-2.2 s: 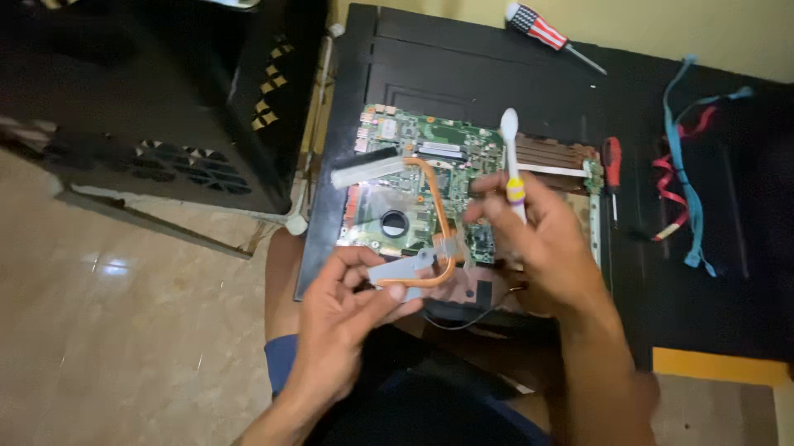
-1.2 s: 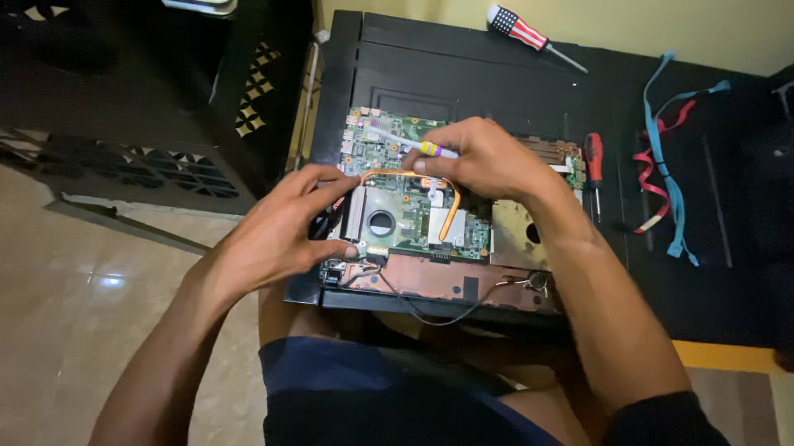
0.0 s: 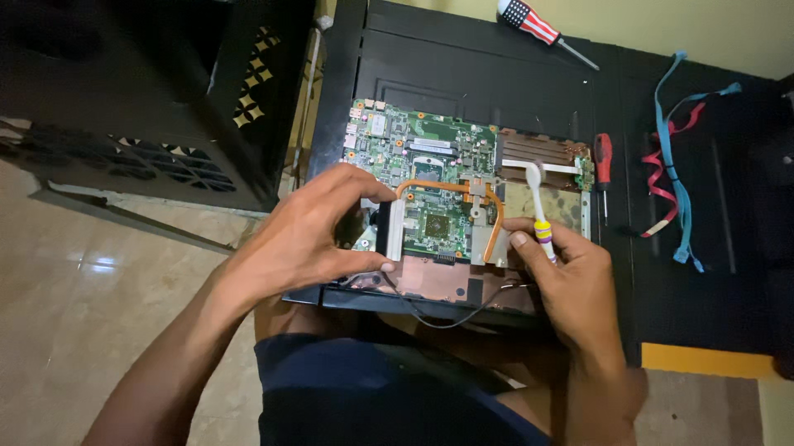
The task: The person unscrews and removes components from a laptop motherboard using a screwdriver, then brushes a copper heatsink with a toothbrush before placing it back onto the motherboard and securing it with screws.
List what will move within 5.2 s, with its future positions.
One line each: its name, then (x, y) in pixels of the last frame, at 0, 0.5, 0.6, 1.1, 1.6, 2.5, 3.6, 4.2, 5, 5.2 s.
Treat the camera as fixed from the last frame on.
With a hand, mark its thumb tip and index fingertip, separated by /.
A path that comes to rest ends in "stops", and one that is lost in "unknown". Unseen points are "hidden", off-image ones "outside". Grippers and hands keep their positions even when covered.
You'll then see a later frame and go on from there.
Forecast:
copper heatsink with silver fins: (452, 187) (488, 160) (483, 161) (440, 172) (425, 203) (437, 256) (453, 282) (445, 275) (441, 259) (439, 252)
white, yellow and purple toothbrush: (541, 223) (603, 209) (593, 209) (557, 207) (521, 221) (532, 297) (556, 336) (549, 332) (550, 318) (548, 311)
left hand: (388, 272)/(391, 196) (424, 257)/(416, 180) (416, 257)/(410, 178) (389, 274)/(376, 204) (407, 312)/(372, 252) (411, 367)/(383, 304) (402, 379)/(397, 309) (390, 365)/(390, 293) (387, 341)/(387, 272) (386, 332)/(383, 265)
right hand: (520, 238)/(507, 223) (559, 217)/(556, 197) (551, 223)/(547, 205) (520, 221)/(515, 204) (498, 237)/(493, 216) (505, 299)/(508, 271) (522, 336)/(519, 320) (514, 332)/(510, 319) (516, 319)/(513, 305) (516, 309)/(510, 297)

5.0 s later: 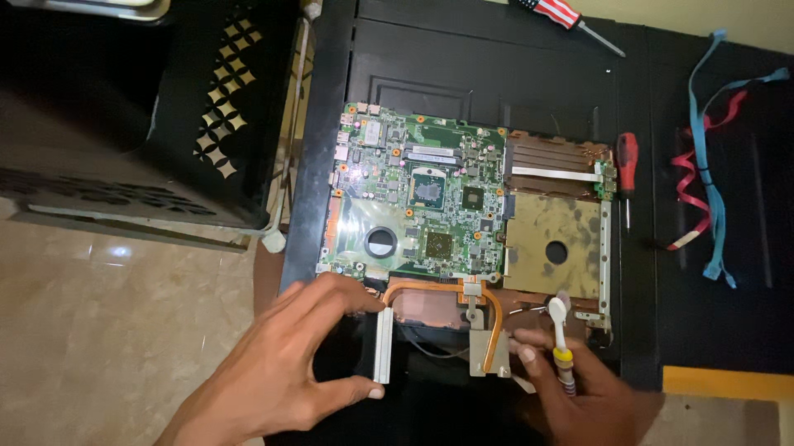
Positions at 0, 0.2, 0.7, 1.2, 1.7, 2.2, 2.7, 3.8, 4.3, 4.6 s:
copper heatsink with silver fins: (442, 287) (439, 279) (438, 272) (438, 268) (440, 269) (441, 266) (440, 267) (413, 283) (438, 290) (438, 214)
white, yellow and purple toothbrush: (562, 351) (560, 343) (559, 336) (560, 331) (553, 327) (557, 321) (562, 321) (551, 351) (532, 348) (523, 245)
left hand: (381, 387)/(381, 309) (379, 378)/(376, 301) (378, 371)/(376, 295) (380, 369)/(378, 297) (383, 366)/(378, 292) (385, 361)/(378, 289) (382, 360)/(376, 292) (346, 400)/(342, 311) (369, 404)/(368, 315) (396, 321)/(374, 251)
right hand: (525, 350)/(521, 333) (524, 340)/(517, 324) (520, 335)/(519, 313) (525, 330)/(521, 310) (523, 331)/(519, 314) (522, 324)/(516, 313) (521, 322)/(517, 311) (523, 353)/(509, 334) (495, 369)/(498, 319) (502, 265)/(506, 228)

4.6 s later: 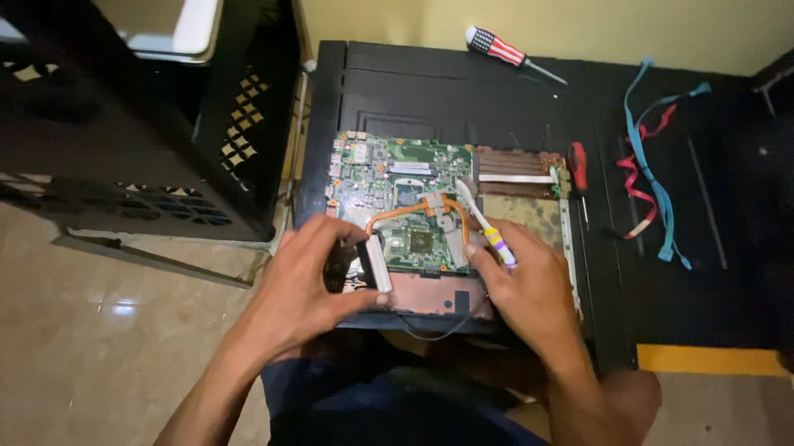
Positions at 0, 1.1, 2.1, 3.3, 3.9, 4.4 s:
copper heatsink with silver fins: (416, 209) (389, 198) (392, 207) (382, 191) stops
white, yellow and purple toothbrush: (490, 232) (478, 242) (482, 246) (465, 256) stops
left hand: (385, 301)/(364, 243) (337, 269)/(337, 218) (355, 287)/(345, 237) (334, 257)/(332, 206) (331, 257)/(330, 204) (335, 252)/(325, 201)
right hand: (473, 249)/(475, 220) (456, 251)/(452, 232) (458, 253)/(459, 234) (438, 263)/(436, 241) stops

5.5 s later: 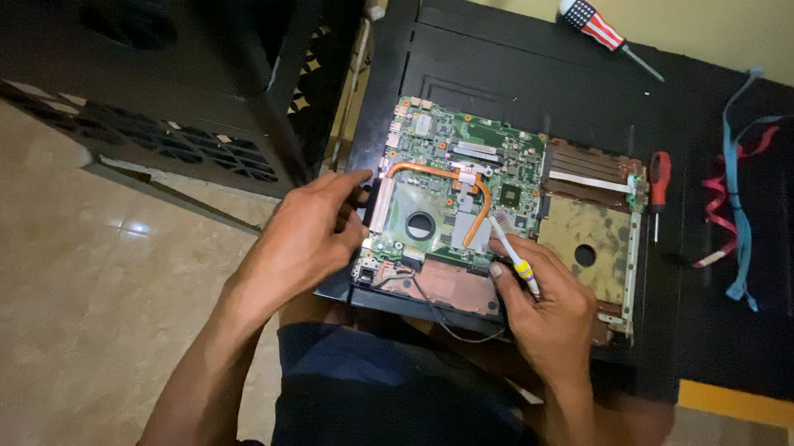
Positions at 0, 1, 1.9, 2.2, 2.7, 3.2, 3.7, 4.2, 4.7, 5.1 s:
copper heatsink with silver fins: (439, 173) (433, 169) (438, 170) (436, 168) (463, 169) (472, 175) (468, 176) (454, 183) (447, 177) (446, 179)
white, yellow and purple toothbrush: (520, 264) (500, 245) (496, 248) (590, 278) (693, 306) (740, 392) (720, 394) stops
red-handled screwdriver: (659, 191) (659, 191) (659, 191) (659, 191) (659, 191) (659, 191) (659, 191) (676, 195) (712, 162) (609, 155)
left hand: (352, 220)/(373, 171) (361, 212)/(366, 192) (369, 229)/(374, 176) (371, 229)/(366, 143) (453, 190)/(466, 154) (462, 202)/(485, 169) (465, 198)/(484, 171) (451, 197)/(469, 174) (448, 192)/(451, 164) (445, 190)/(449, 163)
right hand: (501, 267)/(495, 243) (468, 244)/(478, 224) (465, 246)/(474, 228) (565, 277)/(570, 253) (676, 313)/(704, 293) (727, 402)/(757, 381) (678, 283)/(685, 262) (664, 196)/(668, 187) (704, 183)/(744, 162) (610, 163)/(652, 130)

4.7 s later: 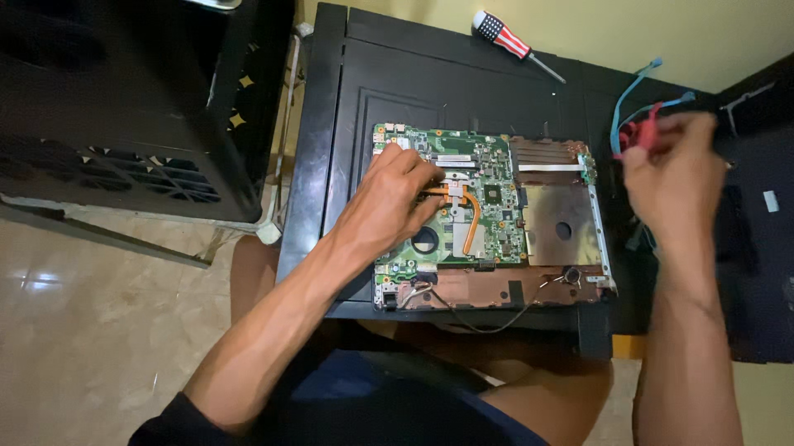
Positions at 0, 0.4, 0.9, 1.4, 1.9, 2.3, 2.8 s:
red-handled screwdriver: (643, 134) (592, 151) (551, 165) (544, 163) (560, 158) (547, 155) (545, 151)
left hand: (440, 203)/(438, 178) (439, 203)/(439, 178) (430, 203)/(435, 182) (430, 187)/(426, 177) (433, 181)/(433, 180) (426, 180)/(428, 186) (430, 171)/(427, 187)
right hand: (638, 151)/(664, 129) (589, 155)/(619, 125) (543, 170)/(575, 146) (535, 169)/(568, 144) (552, 163)/(589, 136) (542, 159)/(573, 133) (539, 154)/(571, 134)

